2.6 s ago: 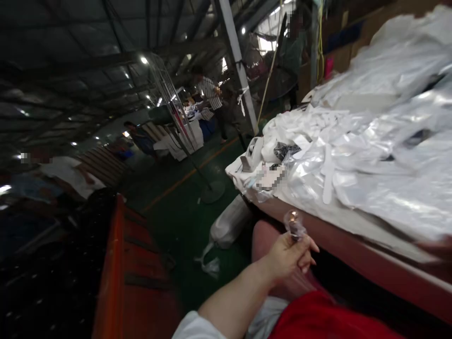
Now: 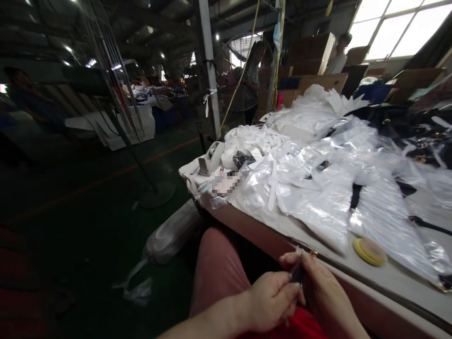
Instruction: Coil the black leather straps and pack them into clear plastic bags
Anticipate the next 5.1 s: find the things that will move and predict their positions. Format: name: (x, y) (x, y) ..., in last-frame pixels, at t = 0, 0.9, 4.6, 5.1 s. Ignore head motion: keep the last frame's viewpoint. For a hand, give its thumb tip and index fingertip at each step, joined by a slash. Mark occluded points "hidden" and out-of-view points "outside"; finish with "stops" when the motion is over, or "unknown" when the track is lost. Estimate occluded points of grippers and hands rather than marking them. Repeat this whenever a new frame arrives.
black leather strap in clear plastic sleeve: (299, 270) (305, 277) (288, 268) (256, 231)
left hand: (302, 281)/(301, 302) (299, 293)/(302, 323) (277, 265)/(282, 296) (224, 207)/(238, 236)
right hand: (301, 253)/(286, 258) (326, 257)/(301, 243) (300, 274)/(290, 261) (302, 268)/(293, 249)

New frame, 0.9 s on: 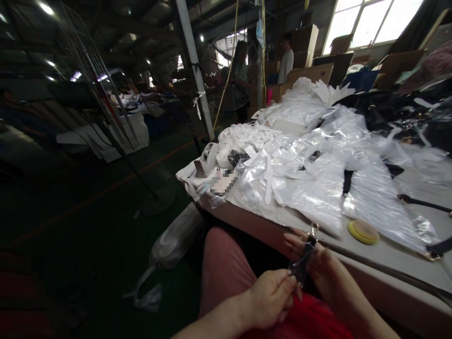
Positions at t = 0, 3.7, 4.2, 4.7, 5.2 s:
black leather strap in clear plastic sleeve: (303, 262) (285, 255) (253, 224) (276, 242) (278, 268)
left hand: (297, 276)/(303, 304) (273, 252)/(282, 281) (221, 205)/(236, 230) (278, 246)/(275, 251) (275, 245)/(281, 286)
right hand: (320, 241)/(297, 231) (297, 260)/(288, 249) (300, 254)/(290, 238) unknown

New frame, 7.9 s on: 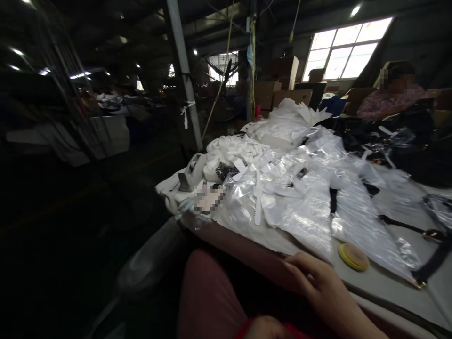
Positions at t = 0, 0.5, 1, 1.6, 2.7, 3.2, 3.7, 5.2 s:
black leather strap in clear plastic sleeve: hidden hidden hidden outside outside hidden hidden (226, 333)
white serrated plastic tie: (258, 202) (256, 193) (272, 210) (305, 289) outside outside hidden (225, 295)
right hand: (286, 268)/(282, 276) (260, 210)/(260, 213) (277, 218)/(276, 227) (307, 305)/(312, 312) (301, 336)/outside outside (331, 263)/(326, 266) (254, 332)/(252, 322)

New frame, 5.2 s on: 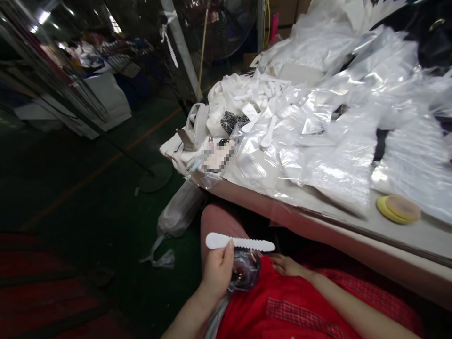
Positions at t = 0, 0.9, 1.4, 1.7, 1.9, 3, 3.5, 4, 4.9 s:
black leather strap in clear plastic sleeve: (244, 269) (261, 275) (264, 285) (268, 284) (271, 282) (304, 320) (300, 317) (302, 312) (298, 298)
white serrated plastic tie: (240, 243) (261, 246) (264, 253) (267, 250) (270, 247) (304, 277) (327, 263) hidden hidden
white serrated plastic tie: hidden (301, 264) (312, 333) (297, 337) (303, 323) (332, 258) (354, 274) hidden hidden
left hand: (233, 241)/(238, 263) (254, 241)/(259, 263) (257, 249)/(260, 269) (258, 246)/(263, 268) (259, 243)/(264, 265) (298, 276)/(298, 295) (296, 275)/(302, 283) (295, 272)/(300, 279) (296, 275)/(303, 285)
right hand: (268, 262)/(267, 255) (305, 283)/(306, 293) outside/(291, 300) (313, 316)/(299, 304) (313, 316)/(320, 328) (330, 270)/(312, 257) (341, 287)/(324, 277) unknown

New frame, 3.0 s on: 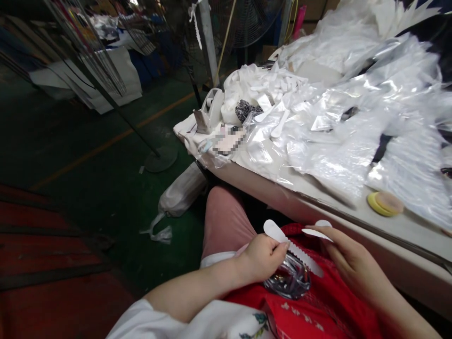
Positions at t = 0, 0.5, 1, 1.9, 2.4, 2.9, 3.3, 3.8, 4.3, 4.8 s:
black leather strap in clear plastic sleeve: (288, 278) (286, 276) (287, 274) (285, 263) (281, 272) (295, 287) (297, 288) (291, 279) (291, 283) (293, 267)
white serrated plastic tie: (293, 248) (315, 237) hidden hidden (299, 275) (288, 245) (299, 248) (298, 247) (302, 247) (306, 246)
white serrated plastic tie: (320, 234) (336, 246) hidden hidden (312, 288) (315, 239) (329, 241) (340, 263) (350, 279) (360, 282)
left hand: (289, 245)/(286, 262) (287, 244)/(290, 253) (287, 242)/(289, 251) (287, 245)/(291, 255) (285, 242)/(289, 251) (296, 260)/(290, 271) (305, 263)/(305, 273) (303, 243)/(293, 260) (304, 242)/(291, 262) (289, 224)/(291, 231)
right hand: (317, 242)/(302, 233) (323, 254)/(310, 249) unknown

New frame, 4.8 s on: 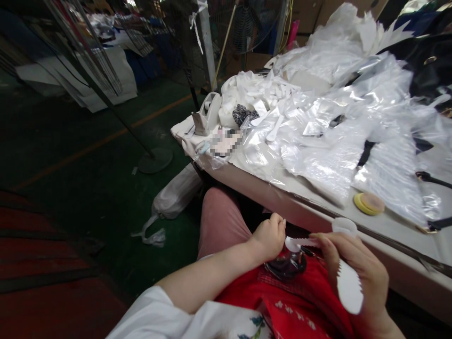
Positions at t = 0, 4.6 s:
left hand: (283, 224)/(284, 230) (312, 241)/(323, 260)
right hand: (319, 240)/(311, 240) (323, 237)/(321, 259)

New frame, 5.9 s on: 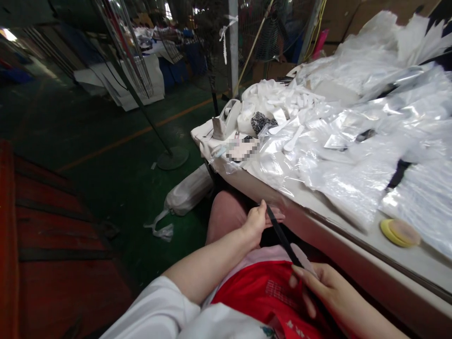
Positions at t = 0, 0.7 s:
black leather strap: (287, 247) (313, 277)
left hand: (264, 200)/(280, 213) (281, 220)/(297, 231)
right hand: (293, 262)/(291, 289) (302, 266)/(313, 310)

